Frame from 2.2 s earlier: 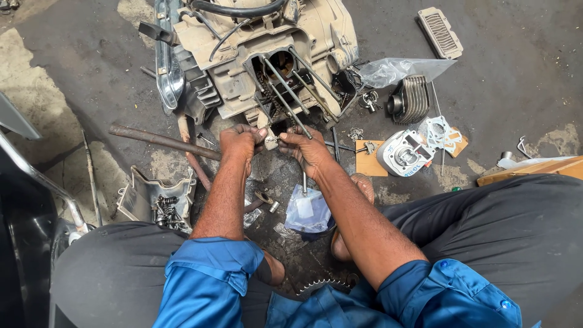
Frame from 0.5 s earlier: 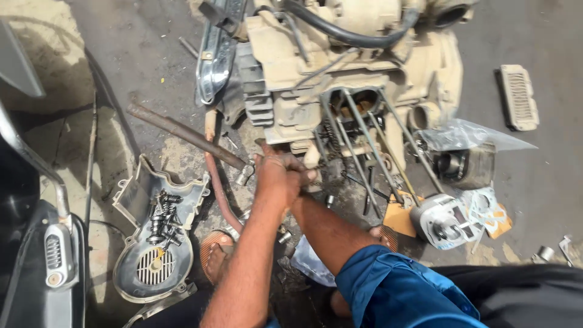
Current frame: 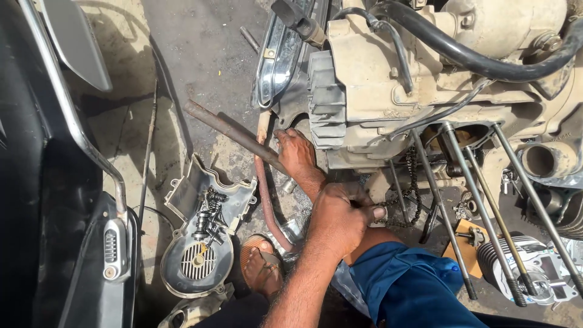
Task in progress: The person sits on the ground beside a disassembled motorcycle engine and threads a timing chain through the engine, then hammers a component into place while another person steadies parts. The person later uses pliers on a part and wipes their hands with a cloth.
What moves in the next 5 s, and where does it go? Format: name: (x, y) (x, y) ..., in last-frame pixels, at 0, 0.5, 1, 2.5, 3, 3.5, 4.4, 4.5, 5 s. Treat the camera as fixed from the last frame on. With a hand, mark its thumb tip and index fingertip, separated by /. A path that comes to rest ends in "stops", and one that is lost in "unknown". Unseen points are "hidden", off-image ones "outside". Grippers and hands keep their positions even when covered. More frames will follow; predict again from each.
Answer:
timing chain: (412, 193) (409, 191) (389, 199) (378, 190) (381, 182) (377, 172) (369, 172) (370, 172) (374, 166)
small metal bolt: hidden hidden (388, 247) (370, 232) (375, 231) (369, 197) hidden hidden hidden
left hand: (380, 214)/(367, 213) (375, 204)/(364, 203) (373, 197)/(356, 189) (363, 199)/(351, 194) (358, 192)/(345, 192) (353, 192)/(344, 194) (350, 185)/(341, 186) (349, 185)/(340, 186) (345, 183)/(336, 186)
right hand: (281, 147)/(273, 132) (330, 211)/(330, 202) (397, 257)/(398, 250) (374, 234)/(381, 239) (384, 245)/(386, 234) (379, 192)/(378, 194) (375, 198)/(374, 200) (374, 199)/(374, 201) (368, 198)/(370, 199)

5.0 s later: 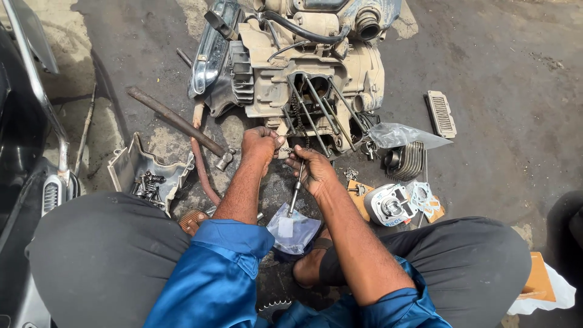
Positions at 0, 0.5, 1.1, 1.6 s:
right hand: (297, 146)/(298, 150) (298, 150)/(304, 152) (287, 158)/(291, 151) (318, 179)/(317, 178)

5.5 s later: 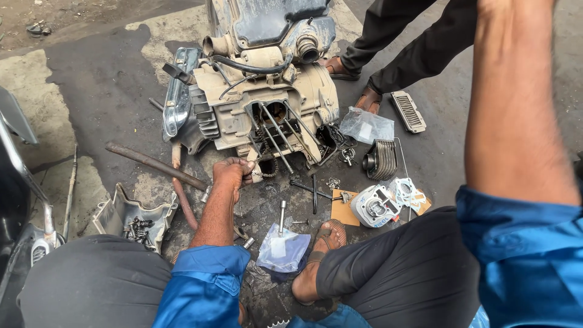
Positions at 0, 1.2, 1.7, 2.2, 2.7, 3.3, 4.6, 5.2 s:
timing chain: (261, 157) (265, 146) (264, 147) (264, 148) (264, 147) (262, 149) (265, 149) (267, 145)

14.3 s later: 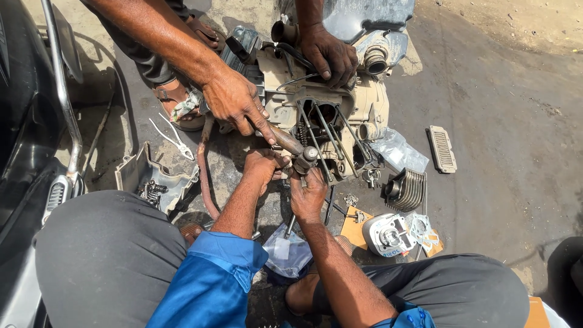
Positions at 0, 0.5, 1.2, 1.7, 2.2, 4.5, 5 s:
timing chain: (302, 133) (296, 137) (293, 140) (297, 136) (302, 138) (324, 157) (324, 157)
left hand: (287, 158)/(283, 157) (293, 161)/(288, 163) (303, 157)/(298, 164) (296, 165)/(290, 167) (320, 166)/(315, 168) unknown
right hand: (292, 171)/(294, 168) (297, 168)/(298, 168) (303, 174)/(301, 169) (288, 185)/(285, 183) (297, 160)/(288, 167) (256, 212)/(254, 210) (256, 206)/(256, 205)

